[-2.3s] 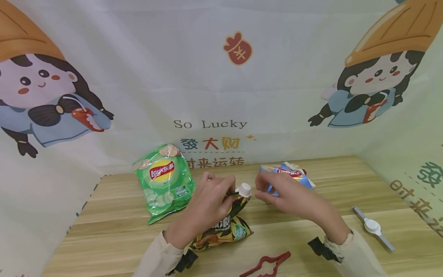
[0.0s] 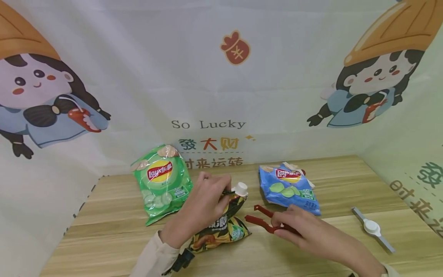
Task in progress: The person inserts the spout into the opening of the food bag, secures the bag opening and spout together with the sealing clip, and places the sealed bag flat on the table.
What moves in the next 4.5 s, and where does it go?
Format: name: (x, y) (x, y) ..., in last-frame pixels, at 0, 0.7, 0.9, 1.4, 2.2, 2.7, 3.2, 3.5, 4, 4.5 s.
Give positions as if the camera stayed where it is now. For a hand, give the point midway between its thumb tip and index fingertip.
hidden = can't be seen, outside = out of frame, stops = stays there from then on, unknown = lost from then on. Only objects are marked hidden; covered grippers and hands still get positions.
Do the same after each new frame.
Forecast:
red sealing clip: (269, 222) (265, 216) (260, 213) (240, 202) (241, 202) (245, 206) (245, 203) (243, 202) (241, 205) (240, 207)
white capped spout: (241, 189) (241, 190) (241, 190) (243, 193) (245, 194) (249, 198) (252, 198) (250, 199) (246, 201) (244, 201)
right hand: (265, 226) (261, 218) (257, 214) (242, 205) (236, 194) (237, 198) (238, 196) (236, 197) (232, 199) (233, 195)

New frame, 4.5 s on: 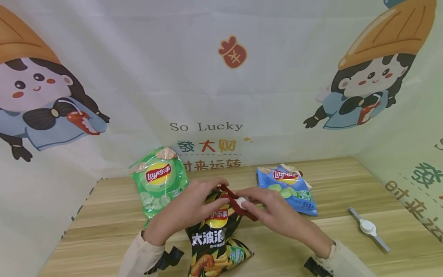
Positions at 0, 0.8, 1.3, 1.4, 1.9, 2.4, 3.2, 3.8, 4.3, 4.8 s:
black Lay's chip bag: (215, 236) (212, 239) (208, 243) (208, 243) (208, 242) (220, 226) (221, 234) (223, 238) (228, 242) (221, 229)
red sealing clip: (238, 208) (237, 209) (235, 215) (235, 215) (233, 213) (239, 194) (238, 195) (238, 196) (239, 198) (242, 200)
white capped spout: (242, 202) (241, 203) (241, 209) (241, 210) (241, 211) (250, 198) (252, 201) hidden hidden (251, 197)
left hand: (225, 189) (222, 193) (221, 197) (220, 196) (209, 205) (226, 183) (234, 192) (237, 197) (238, 197) (229, 188)
right hand: (231, 196) (233, 197) (229, 207) (228, 209) (226, 206) (233, 193) (233, 195) (235, 198) (235, 199) (240, 200)

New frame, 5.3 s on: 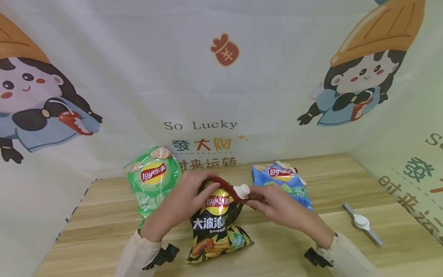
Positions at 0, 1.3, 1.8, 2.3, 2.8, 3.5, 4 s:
black Lay's chip bag: (214, 223) (221, 204) (219, 198) (223, 189) (225, 185) stops
red sealing clip: (235, 195) (235, 179) (233, 172) (236, 168) (238, 163) stops
white capped spout: (243, 191) (240, 175) (236, 167) (238, 162) (240, 158) stops
left hand: (216, 180) (213, 219) (209, 208) (212, 195) (213, 189) (167, 186) (136, 179)
right hand: (237, 197) (237, 182) (228, 207) (225, 200) (226, 194) (182, 190) (178, 192)

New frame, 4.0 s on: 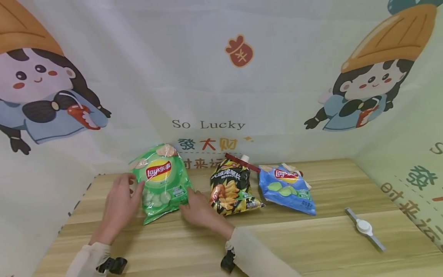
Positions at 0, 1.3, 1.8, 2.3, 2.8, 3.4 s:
green Lay's chip bag: (162, 182) (158, 173) (167, 166) (183, 172) (204, 185) (235, 213)
left hand: (142, 176) (144, 175) (154, 172) (169, 178) (188, 191) (216, 215)
right hand: (183, 190) (183, 181) (196, 171) (212, 181) (232, 195) (256, 217)

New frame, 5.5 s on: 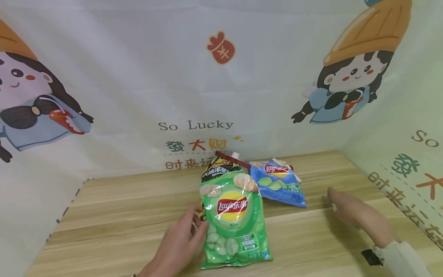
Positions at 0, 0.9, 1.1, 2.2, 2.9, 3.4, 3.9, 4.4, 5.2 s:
gray sealing clip: (327, 200) (294, 194) (277, 194) (251, 207) (247, 205) (247, 214) (247, 223) (245, 214) (243, 224)
white capped spout: hidden (299, 193) (284, 193) (258, 200) (251, 195) (253, 208) (255, 218) (252, 208) (249, 204)
left hand: (204, 211) (210, 201) (216, 197) (228, 196) (224, 196) (228, 208) (227, 215) (227, 207) (223, 195)
right hand: (319, 201) (281, 192) (267, 194) (243, 201) (249, 200) (238, 211) (240, 221) (239, 208) (242, 202)

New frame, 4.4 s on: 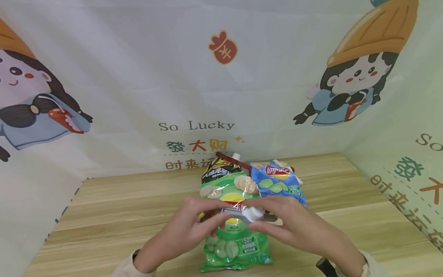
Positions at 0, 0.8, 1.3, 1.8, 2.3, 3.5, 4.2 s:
gray sealing clip: (246, 218) (244, 228) (247, 230) (254, 252) (269, 269) (273, 273) (273, 273)
white capped spout: (254, 213) (250, 208) (252, 204) (257, 202) (257, 203) (264, 186) (263, 179)
left hand: (228, 210) (223, 198) (229, 209) (243, 237) (252, 255) (228, 204) (226, 173)
right hand: (240, 211) (243, 205) (246, 201) (249, 200) (249, 200) (255, 183) (253, 174)

